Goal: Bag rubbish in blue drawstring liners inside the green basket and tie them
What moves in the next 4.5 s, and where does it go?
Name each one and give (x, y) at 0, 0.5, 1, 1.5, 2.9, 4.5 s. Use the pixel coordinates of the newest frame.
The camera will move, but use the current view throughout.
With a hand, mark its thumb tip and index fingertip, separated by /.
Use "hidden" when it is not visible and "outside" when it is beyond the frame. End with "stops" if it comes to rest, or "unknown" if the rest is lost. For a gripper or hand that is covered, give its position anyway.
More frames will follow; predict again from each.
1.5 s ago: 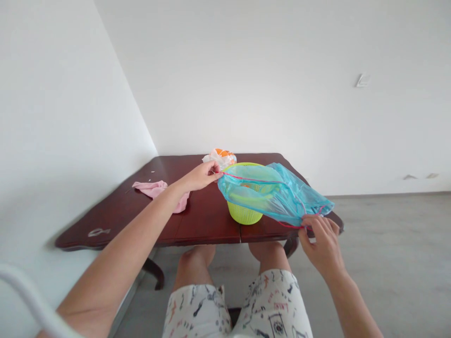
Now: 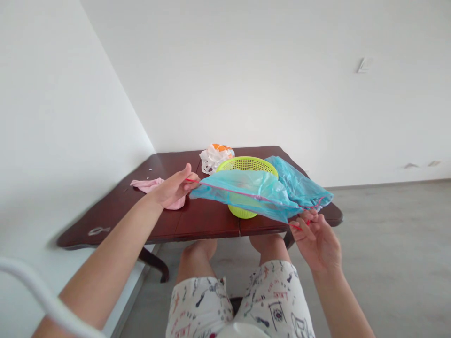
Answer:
blue drawstring bag with rubbish: (245, 192) (249, 190) (246, 176) (242, 181) (249, 187) (228, 176)
left hand: (193, 165)/(184, 184) (189, 159)/(195, 175) (219, 170)/(219, 157) (229, 147)/(234, 138) (251, 155)/(252, 166) unknown
right hand: (319, 214)/(311, 216) (304, 211)/(306, 197) (344, 193)/(284, 164) (263, 171)/(272, 165) (252, 170)/(257, 163) (245, 194)/(245, 199)

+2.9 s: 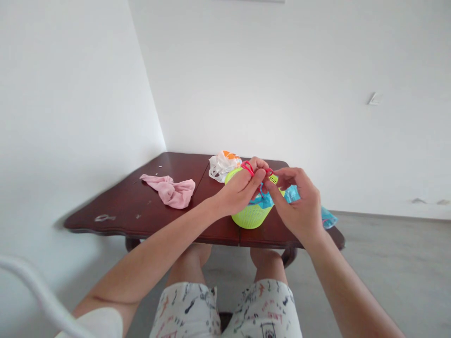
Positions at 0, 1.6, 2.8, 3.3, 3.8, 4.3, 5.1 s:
blue drawstring bag with rubbish: (264, 197) (248, 183) (242, 185) (244, 192) (244, 202) (250, 200) (252, 189)
right hand: (267, 182)/(273, 176) (261, 203)/(259, 207) (255, 211)/(256, 223) (249, 212)/(250, 225) (257, 185)/(250, 194) (259, 181)/(252, 199) (299, 171)/(293, 179)

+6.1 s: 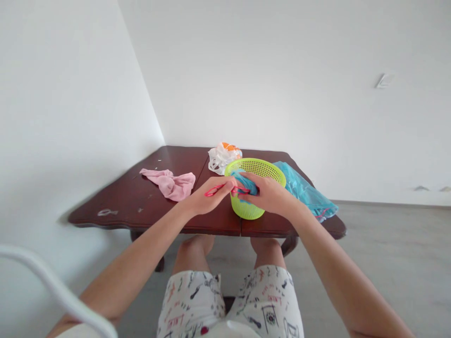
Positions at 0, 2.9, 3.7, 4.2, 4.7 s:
blue drawstring bag with rubbish: (244, 186) (259, 159) stops
pink cloth: (171, 184) (188, 213) (198, 227) (235, 246) (291, 171)
left hand: (235, 182)/(231, 196) (189, 225)/(188, 215) (199, 239)/(197, 229) (232, 267)/(237, 232) (228, 204)/(207, 170)
right hand: (241, 195)/(240, 182) (224, 251)/(219, 248) (233, 250)/(232, 234) (235, 243)/(230, 234) (249, 190)/(252, 187)

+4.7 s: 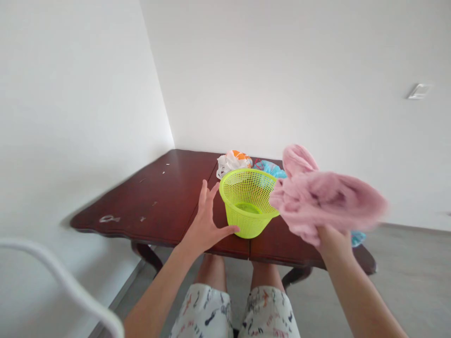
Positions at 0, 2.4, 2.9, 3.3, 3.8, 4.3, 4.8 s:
empty blue drawstring bag: (357, 238) (357, 238) (357, 238) (357, 238) (357, 238) (317, 211) (297, 226)
pink cloth: (321, 199) (250, 207) (260, 171) (182, 206) (175, 201) (171, 203) (171, 203)
left hand: (239, 228)/(217, 185) (244, 217)/(229, 204) (249, 236)/(219, 190) unknown
right hand: (264, 212)/(266, 207) (253, 214)/(246, 208) (268, 192)/(267, 174) (191, 237)/(184, 212) (280, 272)/(274, 267) (329, 238)/(329, 227) (289, 242)/(296, 250)

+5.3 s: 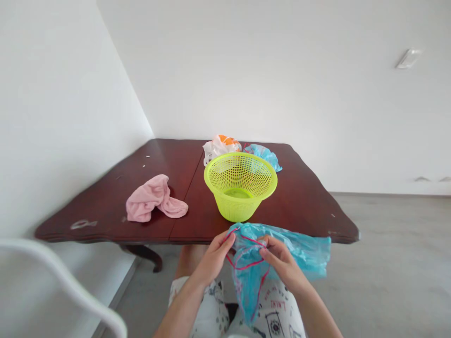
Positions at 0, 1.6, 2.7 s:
empty blue drawstring bag: (268, 253) hidden (248, 118)
left hand: (235, 232)/(238, 245) (239, 297)/(246, 273) outside
right hand: (260, 247)/(263, 252) (282, 247)/(284, 268) outside

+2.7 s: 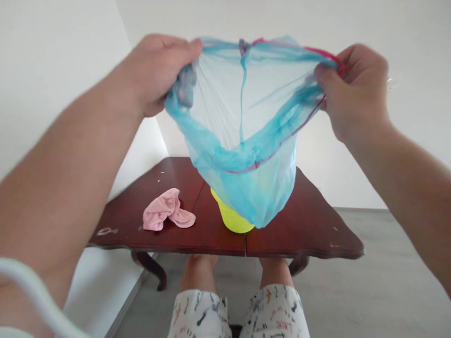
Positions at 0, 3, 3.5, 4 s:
empty blue drawstring bag: (247, 141) (244, 187) (244, 189) (244, 191)
left hand: (194, 18)/(184, 57) (231, 168)/(231, 170) (230, 174)/(223, 176) (232, 177)/(226, 179)
right hand: (307, 69)/(327, 81) (258, 177)/(261, 181) (259, 174)/(263, 180) (253, 174)/(254, 181)

